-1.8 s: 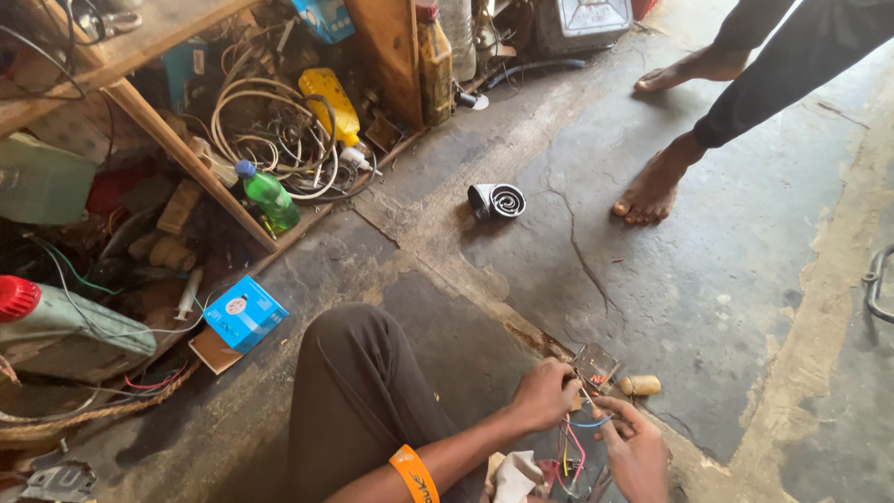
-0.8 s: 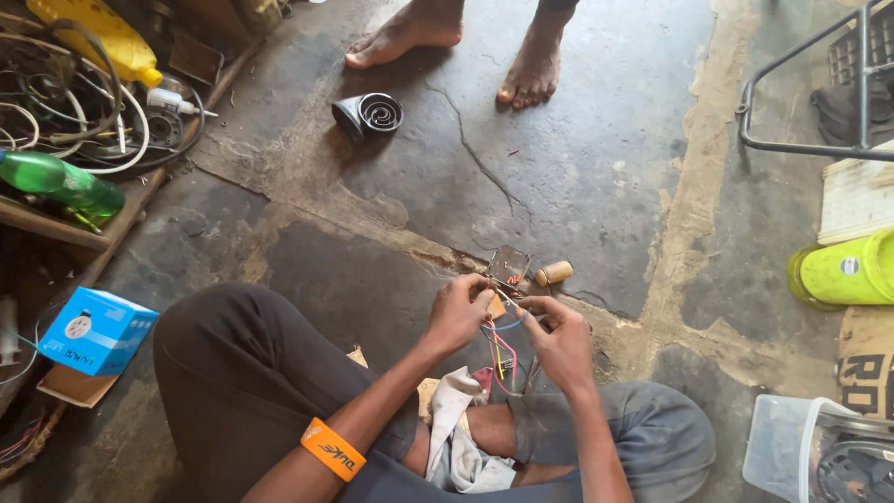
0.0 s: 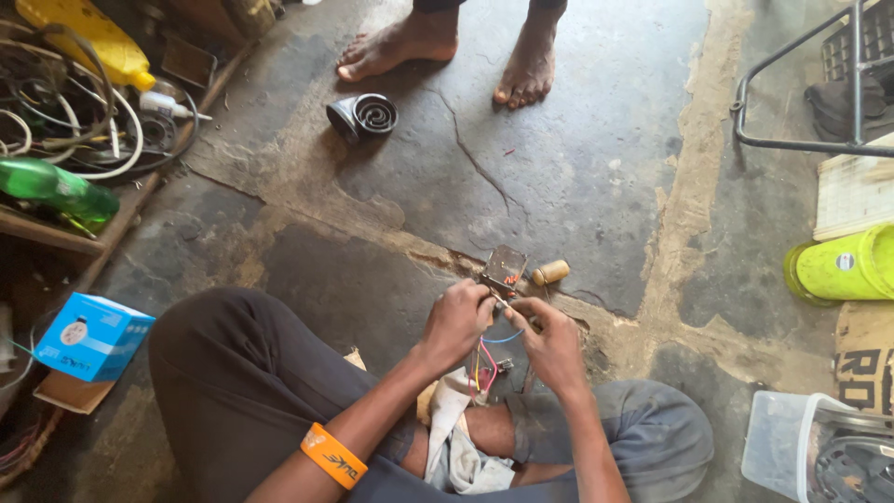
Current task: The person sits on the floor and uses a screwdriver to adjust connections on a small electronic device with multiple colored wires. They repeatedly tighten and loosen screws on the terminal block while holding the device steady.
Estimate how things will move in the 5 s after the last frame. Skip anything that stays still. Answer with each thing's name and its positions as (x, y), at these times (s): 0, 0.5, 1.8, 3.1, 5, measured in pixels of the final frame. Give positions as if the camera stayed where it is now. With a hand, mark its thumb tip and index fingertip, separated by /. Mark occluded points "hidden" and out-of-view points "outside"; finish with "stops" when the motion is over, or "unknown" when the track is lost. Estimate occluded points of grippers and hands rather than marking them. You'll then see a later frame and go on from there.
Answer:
yellow-handled screwdriver: (511, 310) hidden (542, 311) (532, 304) hidden
small circuit board with colored wires: (492, 307) (500, 301) (511, 324) (516, 308) hidden
left hand: (491, 302)/(487, 305) (498, 286)/(493, 283) (513, 313)/(509, 318) (509, 318)/(515, 312) unknown
right hand: (510, 315)/(514, 307) (493, 275)/(485, 270) (521, 311)/(518, 301) (526, 300)/(521, 320) (502, 299)/(501, 274)

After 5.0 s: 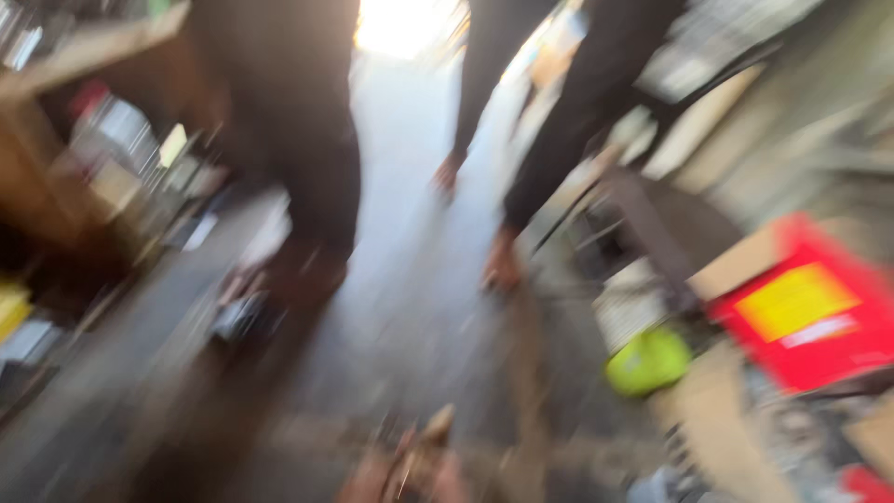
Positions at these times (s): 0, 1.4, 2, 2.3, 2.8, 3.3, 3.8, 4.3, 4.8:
yellow-handled screwdriver: hidden hidden (405, 462) (420, 455) (432, 448) (428, 465) (436, 472) (438, 455) (441, 447)
small circuit board with colored wires: hidden hidden (376, 466) (404, 466) (397, 475) (387, 464) (398, 453) (394, 467) (387, 458)
right hand: (401, 481)/(395, 455) (399, 460)/(388, 461) (410, 471)/(410, 459) (413, 465)/(410, 469) (427, 460)/(416, 457) (414, 476)/(407, 465) (430, 445)/(413, 465) (418, 469)/(412, 452) (426, 460)/(420, 443)

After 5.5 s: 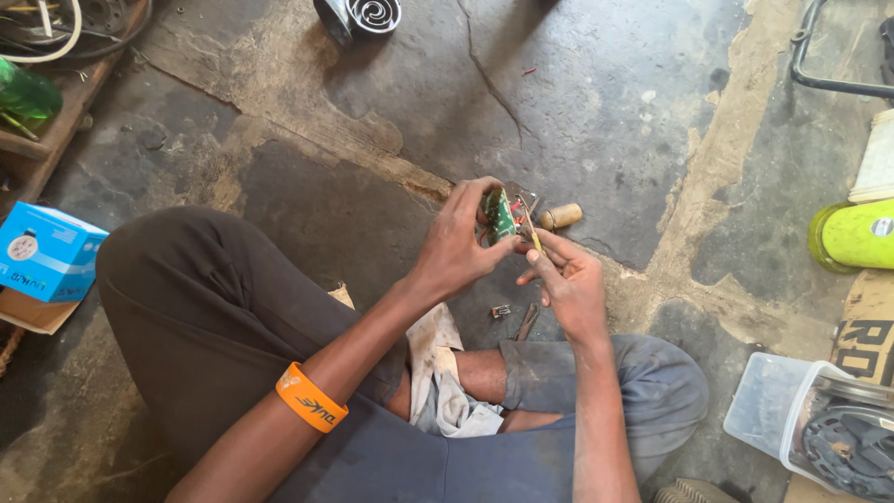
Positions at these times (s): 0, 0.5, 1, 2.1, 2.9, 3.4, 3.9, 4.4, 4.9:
yellow-handled screwdriver: (536, 243) (530, 248) (529, 250) hidden hidden hidden (506, 239) (503, 249) (517, 250)
small circuit board with colored wires: (504, 218) (505, 235) (499, 230) (498, 242) (500, 242) (496, 240) (493, 240) (480, 244) (481, 249)
left hand: (514, 238)/(498, 183) (511, 257)/(519, 199) (495, 250)/(512, 197) (517, 251)/(482, 215) (513, 252)/(494, 216) (503, 250)/(493, 210) (507, 246)/(496, 204) (488, 229)/(482, 218) (486, 225)/(481, 217)
right hand: (532, 255)/(530, 229) (529, 259)/(519, 245) (526, 263)/(517, 248) (520, 258)/(518, 238) (505, 263)/(511, 246) (498, 261)/(500, 244) (508, 246)/(507, 246) (503, 254)/(503, 261) (506, 254)/(500, 255)

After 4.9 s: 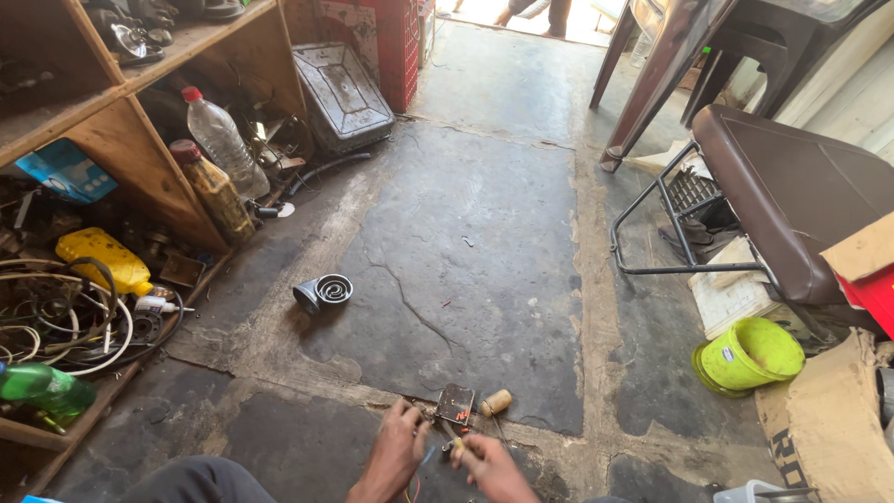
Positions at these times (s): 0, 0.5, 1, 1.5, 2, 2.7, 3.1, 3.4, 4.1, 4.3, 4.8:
yellow-handled screwdriver: (458, 444) (466, 434) (475, 439) (478, 437) (476, 437) (474, 447) (484, 444) (479, 449) (492, 443) (480, 441) (470, 456)
small circuit board with colored wires: (427, 450) (444, 450) (446, 450) (448, 454) (440, 448) (441, 460) (442, 462) (443, 454) (439, 470) (442, 465) (432, 455)
left hand: (427, 427)/(422, 422) (450, 454)/(450, 448) (444, 455)/(440, 452) (451, 456)/(447, 451) (449, 447)/(448, 450) (452, 459)/(447, 455) (456, 454)/(454, 463) (456, 459)/(446, 458) (456, 464)/(455, 472) (449, 455)/(449, 466) (441, 446)/(444, 455)
right hand: (449, 450)/(446, 453) (458, 438)/(453, 446) (460, 444)/(455, 446) (460, 447)/(457, 438) (461, 446)/(452, 433) (458, 458)/(452, 450) (465, 454)/(457, 448) (459, 452)/(457, 462) (471, 455)/(461, 445) (470, 448)/(460, 440) (469, 457)/(466, 445)

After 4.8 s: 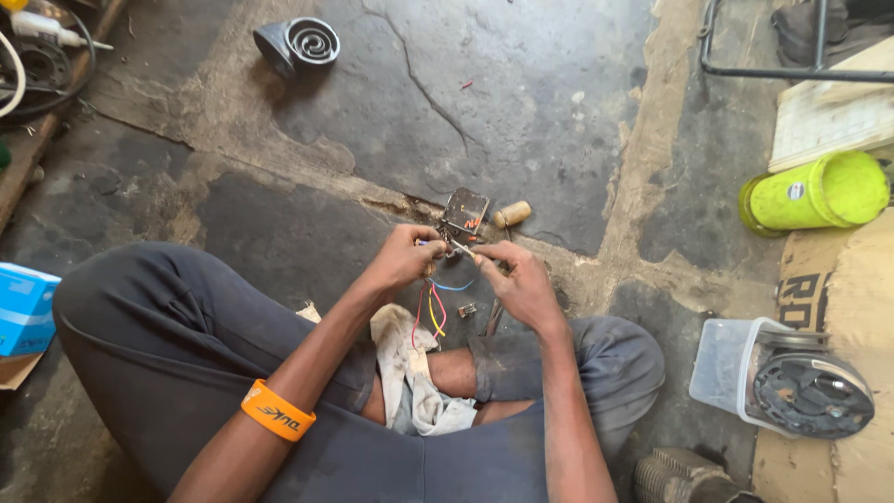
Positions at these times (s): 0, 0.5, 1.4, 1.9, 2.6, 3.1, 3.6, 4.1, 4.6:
yellow-handled screwdriver: (479, 260) (485, 267) (474, 259) (483, 271) (467, 261) (475, 273) (472, 287) (474, 270) (485, 287)
small circuit board with colored wires: (434, 253) (437, 255) (437, 256) (441, 254) (444, 258) (452, 262) (458, 260) (452, 270) (455, 273)
left hand: (446, 246)/(448, 254) (448, 250)/(443, 244) (452, 253)/(450, 253) (456, 237)/(463, 243) (450, 251)/(446, 252) (454, 257)/(453, 254) (457, 269)/(460, 265) (465, 268)/(465, 274) (470, 269)/(470, 282)
right hand: (478, 261)/(475, 248) (476, 266)/(475, 254) (469, 260)/(470, 261) (475, 250)/(471, 262) (464, 260)/(463, 258) (475, 249)/(465, 250) (473, 268)/(466, 257) (481, 271)/(472, 252) (483, 282)/(478, 262)

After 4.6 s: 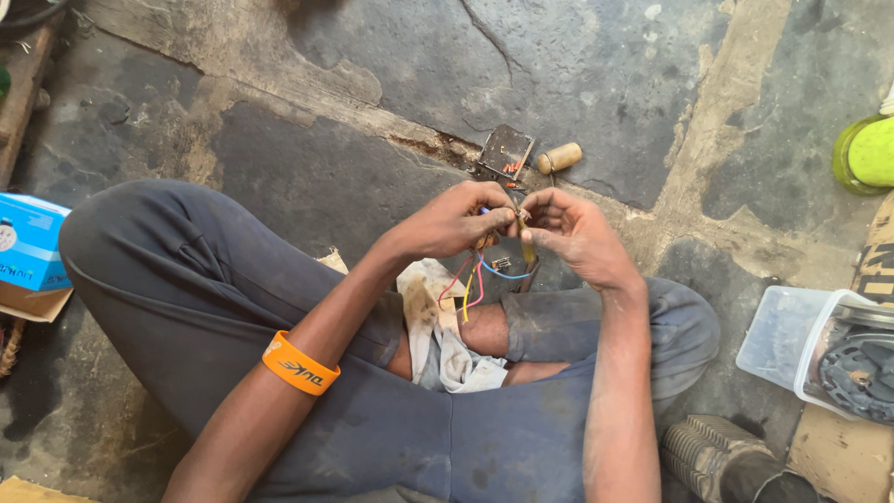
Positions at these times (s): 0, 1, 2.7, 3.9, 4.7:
yellow-handled screwdriver: (527, 240) (496, 229) (513, 166) (547, 176) (497, 209)
small circuit board with colored wires: (493, 224) (469, 202) hidden (487, 217) (452, 181)
left hand: (511, 220)/(509, 235) (478, 192)/(474, 193) (511, 183)/(500, 208) (513, 198)/(499, 221) (450, 133)/(453, 156)
right hand: (525, 235)/(520, 212) (504, 228)/(508, 202) (491, 165)/(487, 145) (558, 173)/(557, 152) (514, 239)/(504, 232)

